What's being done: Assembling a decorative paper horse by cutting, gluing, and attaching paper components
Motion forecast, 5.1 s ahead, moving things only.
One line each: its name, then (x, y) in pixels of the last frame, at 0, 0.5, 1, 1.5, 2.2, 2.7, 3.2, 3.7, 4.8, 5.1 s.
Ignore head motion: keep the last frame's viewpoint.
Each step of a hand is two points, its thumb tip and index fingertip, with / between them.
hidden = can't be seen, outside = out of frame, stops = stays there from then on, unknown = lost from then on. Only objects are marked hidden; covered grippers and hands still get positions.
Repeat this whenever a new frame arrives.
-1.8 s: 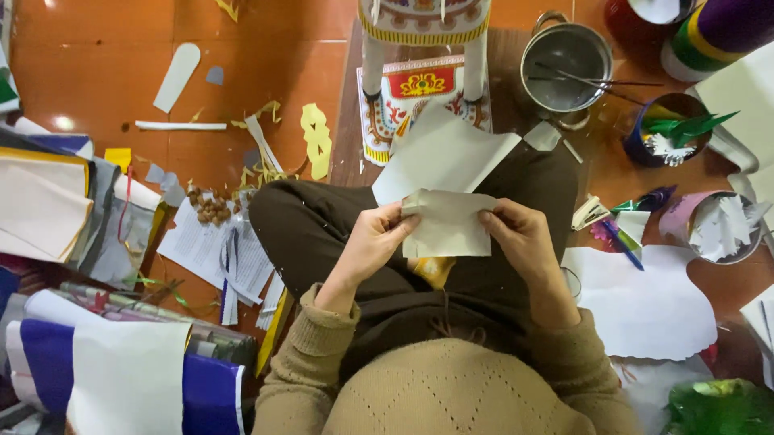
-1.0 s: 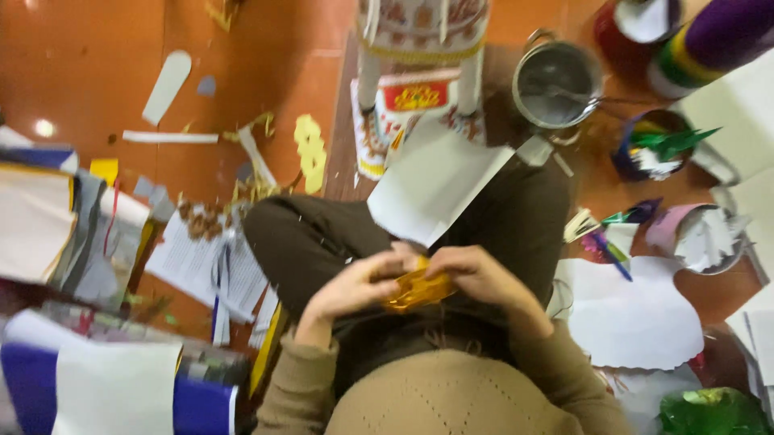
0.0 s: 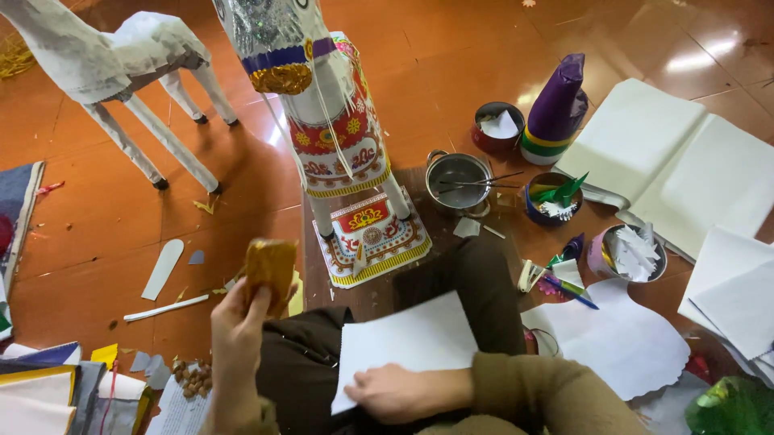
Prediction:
gold foil paper: (270, 273) (382, 227) (373, 256) (375, 265) (399, 288) (404, 295) (397, 277) (395, 267) (402, 271) (402, 299)
white paper sheet with zigzag edge: (405, 347) (396, 355) (378, 349) (364, 356) stops
left hand: (267, 287)/(273, 273) (379, 232)/(381, 223) (370, 260)/(376, 251) (374, 269)/(376, 261) (392, 279)/(396, 278) (401, 285)/(402, 284) (387, 272)/(389, 272) (386, 273)/(385, 269) (387, 285)/(384, 264) (396, 299)/(407, 285)
right hand: (368, 403)/(357, 394) (371, 386)/(370, 378) (358, 433)/outside (396, 309)/(391, 305) (395, 278)/(405, 265) (411, 265)/(410, 268) (404, 274)/(407, 271) (399, 285)/(404, 284) (418, 257)/(422, 265) (408, 285)/(414, 284)

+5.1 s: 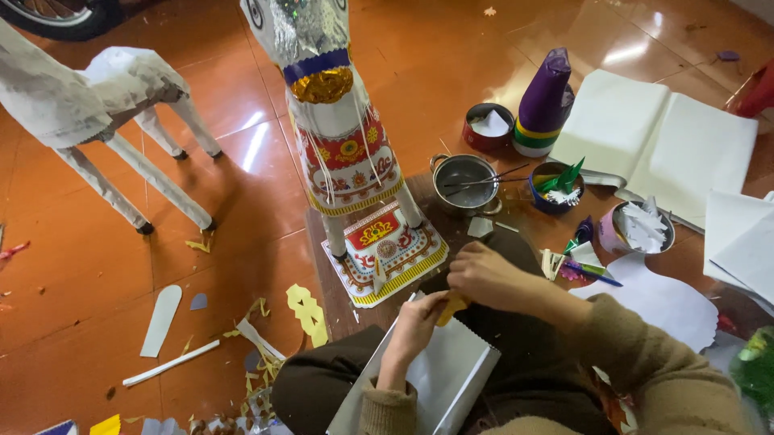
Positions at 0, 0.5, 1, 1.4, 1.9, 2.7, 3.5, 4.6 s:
gold foil paper: (451, 307) (423, 279) (429, 289) (438, 309) (438, 308) (437, 292) (437, 301) (453, 301)
left hand: (442, 309)/(451, 292) (421, 283)/(421, 272) (416, 293)/(412, 275) (423, 298)/(424, 289) (419, 304)/(426, 298) (431, 301)/(427, 292) (426, 294)/(424, 289) (460, 297)/(456, 281)
right hand: (456, 291)/(463, 289) (435, 285)/(434, 270) (434, 290)/(434, 283) (441, 293)/(436, 287) (450, 300)/(437, 298) (447, 270)/(432, 259) (435, 303)/(434, 298) (453, 298)/(455, 304)

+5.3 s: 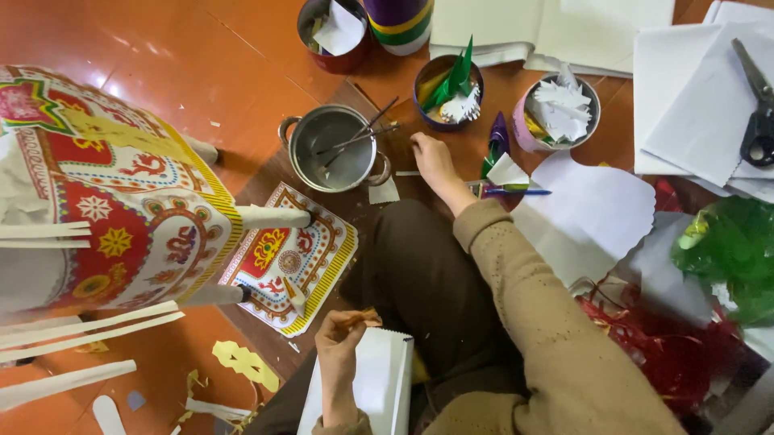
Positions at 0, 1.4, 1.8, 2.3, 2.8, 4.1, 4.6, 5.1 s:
gold foil paper: (360, 320) (412, 329) (385, 334) (393, 336) (405, 339) (466, 323) (410, 326) (363, 314)
black-handled scissors: (758, 111) outside (651, 224) (472, 379) (472, 361) (533, 327) (441, 301) (441, 207)
left hand: (363, 323)/(354, 321) (418, 325)/(411, 312) (388, 323)/(384, 317) (401, 327)/(392, 320) (418, 329)/(409, 324) (480, 314)/(467, 314) (429, 333)/(410, 310) (368, 315)/(364, 305)
right hand: (414, 145)/(410, 138) (761, 141)/outside (622, 223)/(635, 218) (484, 419)/(453, 340) (478, 394)/(456, 330) (519, 347)/(508, 304) (427, 333)/(429, 286) (430, 218)/(440, 180)

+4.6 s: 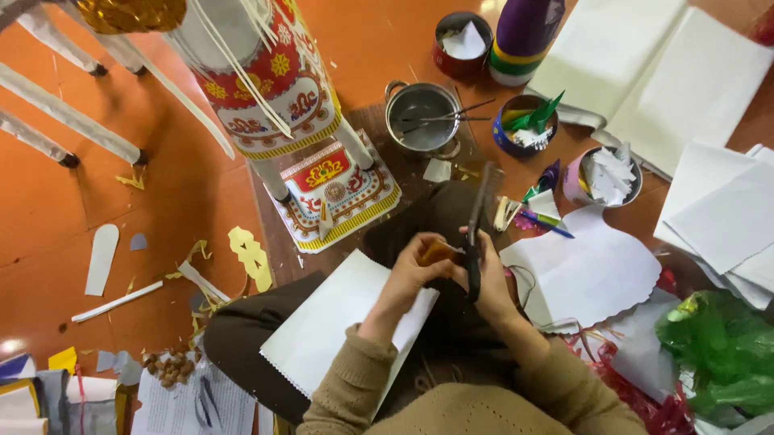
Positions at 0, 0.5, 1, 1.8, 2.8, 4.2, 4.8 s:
gold foil paper: (438, 253) (388, 246) (346, 232) (336, 236) (362, 239) (422, 201) (460, 198)
black-handled scissors: (475, 239) (501, 181) (526, 176) (380, 180) (396, 201) (445, 268) (473, 265)
left hand: (452, 262)/(442, 241) (393, 246)/(391, 241) (350, 231)/(344, 227) (339, 238)/(333, 234) (366, 240)/(362, 230) (426, 199)/(419, 191) (465, 200)/(456, 189)
right hand: (447, 266)/(465, 231) (483, 191)/(507, 163) (520, 187)/(535, 172) (383, 196)/(386, 173) (390, 213)/(387, 214) (430, 291)/(431, 255) (450, 293)/(454, 254)

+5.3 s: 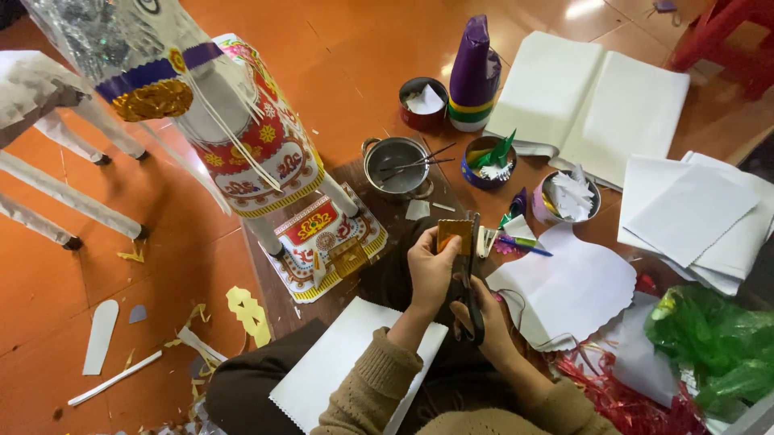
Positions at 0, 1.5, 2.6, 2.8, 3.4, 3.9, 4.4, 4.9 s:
gold foil paper: (453, 236) (333, 269) (333, 263) (333, 263) (337, 262) (343, 261) (350, 264) (351, 268)
black-handled scissors: (469, 280) (437, 254) (364, 293) (364, 292) (362, 291) stops
left hand: (457, 238)/(453, 229) (338, 267)/(331, 270) (338, 261)/(324, 261) (337, 261)/(325, 261) (341, 261)/(330, 261) (349, 262)/(339, 263) (342, 264)/(341, 268) (342, 265)/(341, 268)
right hand: (450, 301)/(453, 280) (426, 251)/(420, 258) (353, 318)/(363, 299) (350, 313)/(362, 295) (349, 313)/(358, 294) (347, 311)/(356, 296) (350, 310)/(359, 297) (350, 305)/(359, 301)

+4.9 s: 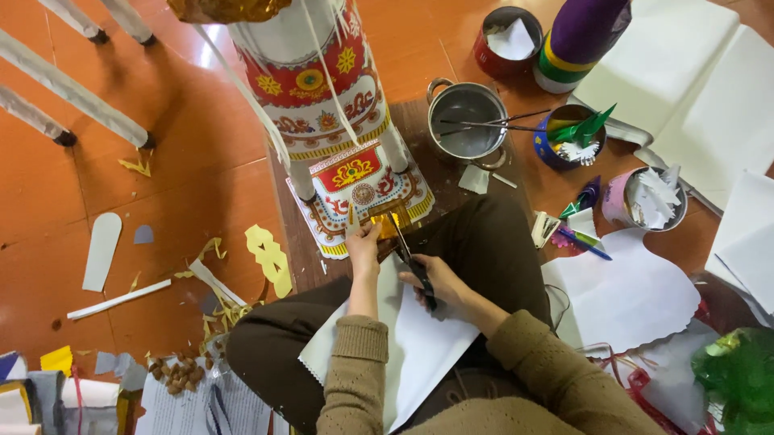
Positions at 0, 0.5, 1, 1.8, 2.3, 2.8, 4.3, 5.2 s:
right hand: (396, 283)/(405, 278) (394, 267)/(397, 262) stops

